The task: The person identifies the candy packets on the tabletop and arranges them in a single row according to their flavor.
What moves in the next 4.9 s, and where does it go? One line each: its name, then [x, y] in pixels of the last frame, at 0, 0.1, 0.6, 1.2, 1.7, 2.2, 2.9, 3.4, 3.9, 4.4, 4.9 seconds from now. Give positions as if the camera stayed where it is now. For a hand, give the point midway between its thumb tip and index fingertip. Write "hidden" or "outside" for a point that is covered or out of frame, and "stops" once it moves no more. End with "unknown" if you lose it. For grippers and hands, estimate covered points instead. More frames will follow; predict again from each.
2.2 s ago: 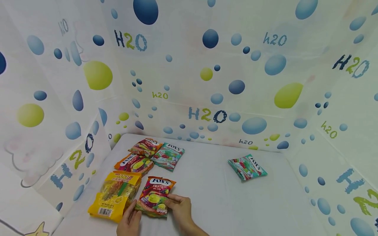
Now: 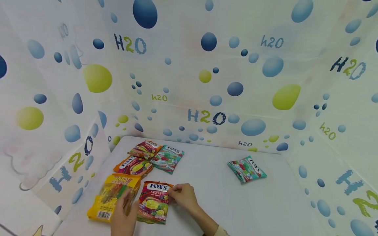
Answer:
left hand: [129, 194] [127, 190] [123, 177] [122, 164] [124, 157] unknown
right hand: [164, 193] [162, 190] [159, 180] [156, 170] [153, 169] [152, 168] [151, 170] [149, 168] [148, 168] [147, 167] [147, 165]

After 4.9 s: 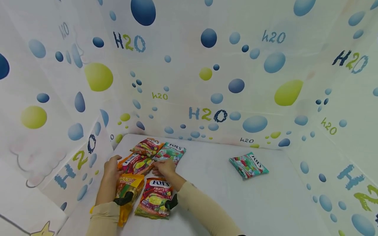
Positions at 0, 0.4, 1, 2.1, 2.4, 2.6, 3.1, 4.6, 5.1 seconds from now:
orange and red Fox's Fruits candy packet: [136, 164] [135, 164] [136, 163] [140, 158] [143, 155] [147, 154] [156, 156] [173, 162] [176, 164]
left hand: [111, 159] [111, 157] [112, 158] [114, 154] [120, 151] [126, 149] [134, 147] [152, 153] [156, 156]
right hand: [149, 163] [148, 162] [147, 159] [153, 153] [157, 152] [160, 152] [168, 156] [182, 172] [185, 175]

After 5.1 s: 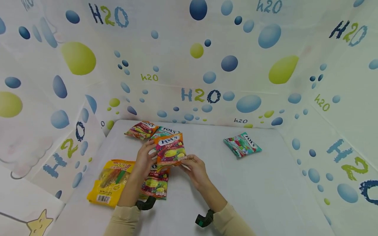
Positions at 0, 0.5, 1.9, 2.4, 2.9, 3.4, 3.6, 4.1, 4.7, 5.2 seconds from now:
orange and red Fox's Fruits candy packet: [170, 149] [174, 152] [180, 165] [182, 170] [183, 173] [184, 176] stops
left hand: [150, 142] [152, 143] [162, 152] [165, 155] [168, 158] [169, 159] [168, 159] [167, 159] [167, 162] [161, 160]
right hand: [180, 159] [183, 164] [188, 178] [189, 182] [190, 186] [191, 189] [190, 190] [189, 191] [188, 191] [191, 191]

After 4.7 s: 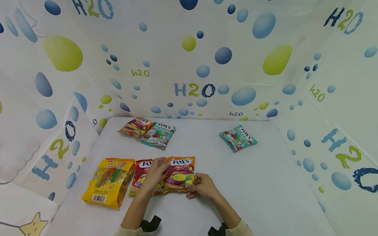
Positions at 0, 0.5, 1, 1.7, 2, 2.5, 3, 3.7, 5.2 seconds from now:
left hand: [163, 159] [157, 157] [141, 148] [129, 140] [123, 135] [122, 133] [120, 133] [115, 133] [121, 132]
right hand: [185, 187] [188, 187] [191, 176] [178, 156] [170, 149] [156, 141] [152, 137] [149, 129] [147, 125]

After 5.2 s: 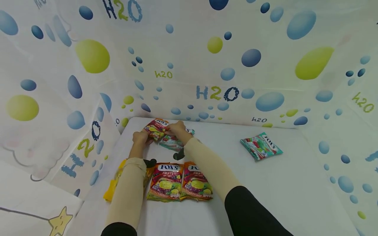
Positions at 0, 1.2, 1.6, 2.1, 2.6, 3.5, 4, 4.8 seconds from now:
orange and red Fox's Fruits candy packet: [157, 129] [157, 128] [159, 128] [161, 126] [162, 127] [166, 130] [168, 131] [175, 135]
left hand: [141, 133] [140, 134] [141, 131] [143, 130] [143, 130] [147, 134] [149, 136] [157, 140]
right hand: [166, 127] [165, 125] [167, 125] [170, 124] [172, 124] [176, 126] [178, 126] [185, 128]

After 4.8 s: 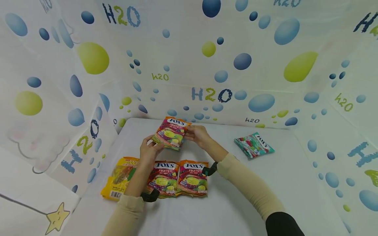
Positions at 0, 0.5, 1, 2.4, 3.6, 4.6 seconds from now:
orange and red Fox's Fruits candy packet: [171, 133] [175, 135] [179, 138] [195, 150] [211, 163] [217, 171]
left hand: [153, 139] [157, 142] [162, 146] [178, 158] [192, 171] [199, 180]
right hand: [181, 127] [185, 129] [188, 133] [204, 142] [219, 155] [225, 162]

